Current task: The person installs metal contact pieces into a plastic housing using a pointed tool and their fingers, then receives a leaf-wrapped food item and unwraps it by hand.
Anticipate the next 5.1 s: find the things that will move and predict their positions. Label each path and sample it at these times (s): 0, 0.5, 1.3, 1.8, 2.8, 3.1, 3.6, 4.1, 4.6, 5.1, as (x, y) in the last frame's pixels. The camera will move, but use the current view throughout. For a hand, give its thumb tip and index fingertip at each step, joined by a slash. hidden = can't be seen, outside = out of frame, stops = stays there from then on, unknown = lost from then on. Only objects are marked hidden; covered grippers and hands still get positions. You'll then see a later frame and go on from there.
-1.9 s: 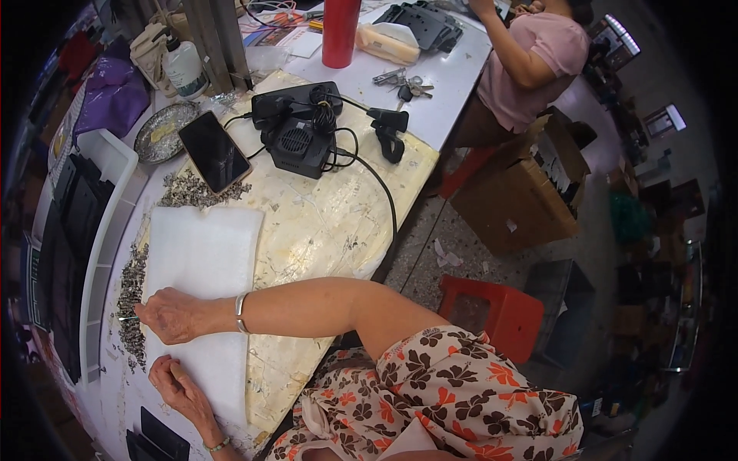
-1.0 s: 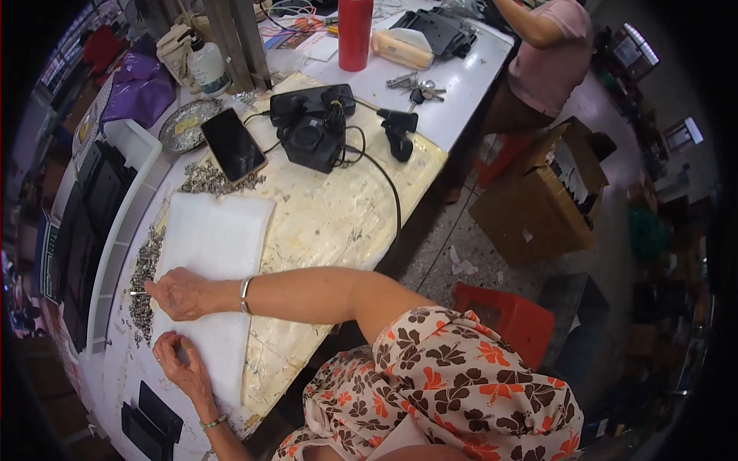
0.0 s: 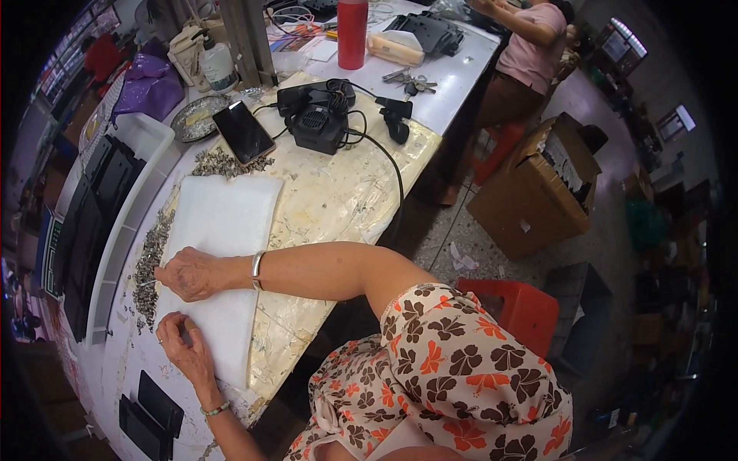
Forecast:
green-handled pointed tool: (161, 285) (174, 290) stops
right hand: (179, 288)/(173, 280) (191, 285)/(188, 284) (187, 281)/(189, 281) (185, 278)/(187, 280) (186, 270)/(179, 267) (185, 270)/(180, 267) (186, 275)/(186, 269) (184, 272)/(183, 268) (182, 270)/(179, 267) (182, 275)/(178, 272)

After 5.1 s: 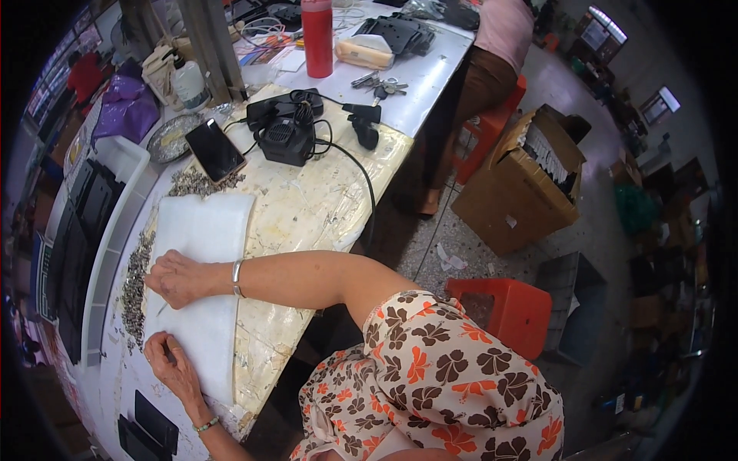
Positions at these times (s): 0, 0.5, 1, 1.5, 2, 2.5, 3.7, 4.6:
green-handled pointed tool: (164, 308) (165, 307) (165, 307) (173, 303) (164, 297) (161, 302) (173, 290) (173, 290)
black plastic housing: (157, 422) (157, 422) (157, 422) (157, 422) (151, 421) (150, 419) (178, 337) (185, 340)
left hand: (168, 343)/(166, 340) (169, 340)/(168, 339) (169, 340)/(167, 337) (170, 346)/(166, 345) (161, 401)/(147, 411) (171, 428)/(162, 426) (140, 356)/(143, 340) (146, 356)/(143, 346)
right hand: (166, 293)/(162, 290) (166, 286)/(158, 279) (158, 275)/(156, 273) (177, 295)/(173, 283) (171, 287)/(171, 279) (169, 297)/(170, 287) (332, 84)/(345, 52) (381, 124)/(384, 102)

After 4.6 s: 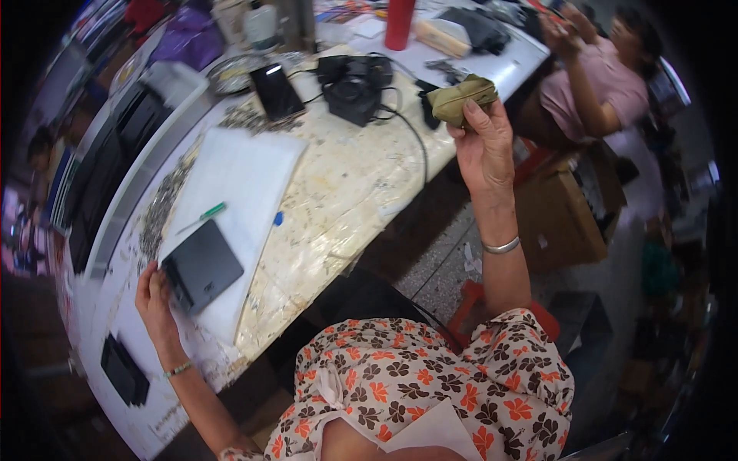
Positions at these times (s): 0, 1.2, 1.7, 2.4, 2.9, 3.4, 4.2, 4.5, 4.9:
black plastic housing: (202, 266) (170, 295) stops
leaf-wrapped rice dumpling: (461, 99) (181, 219) (205, 231) (214, 237) (204, 268) (207, 273) (219, 287) (219, 285) (227, 288)
left hand: (157, 272)/(157, 262) (160, 231)/(178, 209) (184, 240)/(203, 215) (213, 258)/(213, 236) (191, 300)/(204, 278) (184, 308)/(206, 278) (233, 324)/(222, 298) (242, 338)/(221, 297) (250, 353)/(225, 299)
right hand: (471, 109)/(477, 90) (193, 215)/(189, 197) (214, 216)/(185, 200) (202, 206)/(220, 216) (194, 234)/(219, 247) (193, 233)/(208, 250) (200, 260)/(210, 257) (193, 247)/(207, 255) (196, 231)/(207, 245)

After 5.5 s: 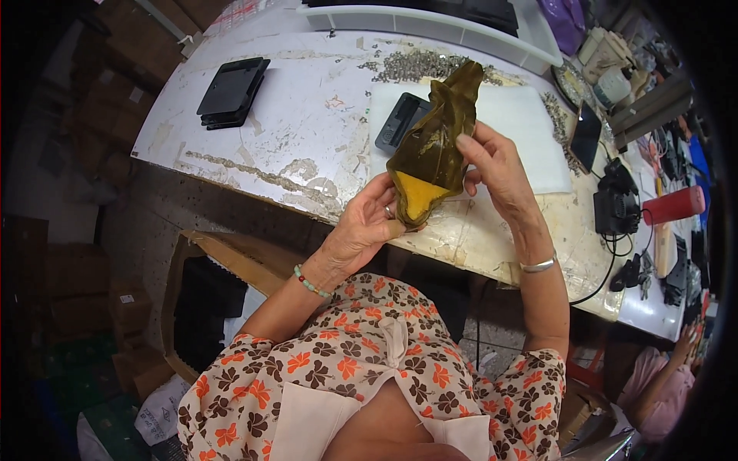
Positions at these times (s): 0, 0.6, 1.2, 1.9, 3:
leaf-wrapped rice dumpling: (430, 156) (433, 161) (404, 130) (426, 137) (449, 154)
left hand: (406, 233)/(407, 171) (407, 236)/(412, 177) (390, 208)/(387, 150) (403, 218)/(404, 157) (411, 164)/(422, 153)
right hand: (460, 135)/(449, 138) (460, 141)/(445, 154) (618, 340)/(601, 287) (462, 140)/(462, 119) (468, 127)/(460, 133)

